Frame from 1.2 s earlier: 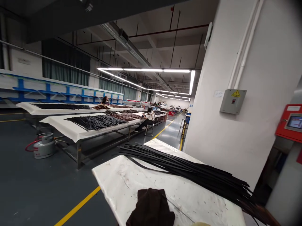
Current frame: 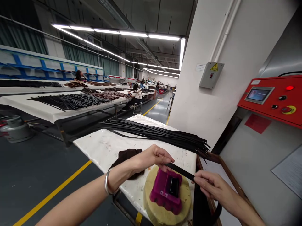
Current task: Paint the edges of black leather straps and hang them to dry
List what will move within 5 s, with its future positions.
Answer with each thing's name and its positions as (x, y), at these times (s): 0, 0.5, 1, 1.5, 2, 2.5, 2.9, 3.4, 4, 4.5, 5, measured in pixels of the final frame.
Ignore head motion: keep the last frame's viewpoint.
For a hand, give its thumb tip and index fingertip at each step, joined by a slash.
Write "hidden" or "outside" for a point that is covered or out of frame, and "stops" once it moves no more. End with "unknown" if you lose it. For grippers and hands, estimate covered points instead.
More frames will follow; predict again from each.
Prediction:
black leather strap: (188, 175) (179, 181) (182, 181) (179, 186) (179, 185) (187, 188) (186, 183) (191, 176) (192, 189) (190, 194) (192, 196)
left hand: (174, 163)/(174, 164) (171, 177)/(170, 176) (171, 175)/(167, 175) (167, 178)/(165, 182) (166, 178)/(165, 182) (176, 185)/(175, 189) (179, 187)/(178, 188) (181, 177)/(180, 175) (146, 147)/(150, 153) (141, 161)/(145, 168) (142, 162)/(147, 171)
right hand: (193, 177)/(198, 192) (183, 181)/(186, 190) (185, 181)/(185, 189) (185, 188)/(182, 192) (185, 189)/(182, 192) (197, 189)/(195, 195) (203, 179)/(200, 188) (203, 181)/(197, 178) (190, 189)/(186, 189) (184, 190)/(180, 190) (187, 192)/(183, 192)

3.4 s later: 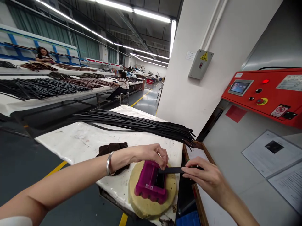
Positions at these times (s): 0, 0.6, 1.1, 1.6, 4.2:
black leather strap: (176, 170) (176, 181) (174, 185) (176, 187) hidden
left hand: (166, 172)/(165, 170) (127, 143)/(133, 149) (121, 159)/(127, 165) (123, 160)/(129, 168) unknown
right hand: (188, 173)/(182, 171) (174, 181)/(171, 182) (169, 183)/(165, 183) (172, 184)/(168, 185) unknown

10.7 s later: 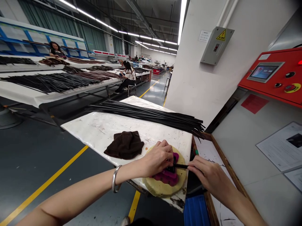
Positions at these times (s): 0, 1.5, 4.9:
left hand: (172, 164)/(171, 167) (147, 137)/(149, 141) unknown
right hand: (190, 166)/(188, 171) (182, 166)/(178, 167) unknown

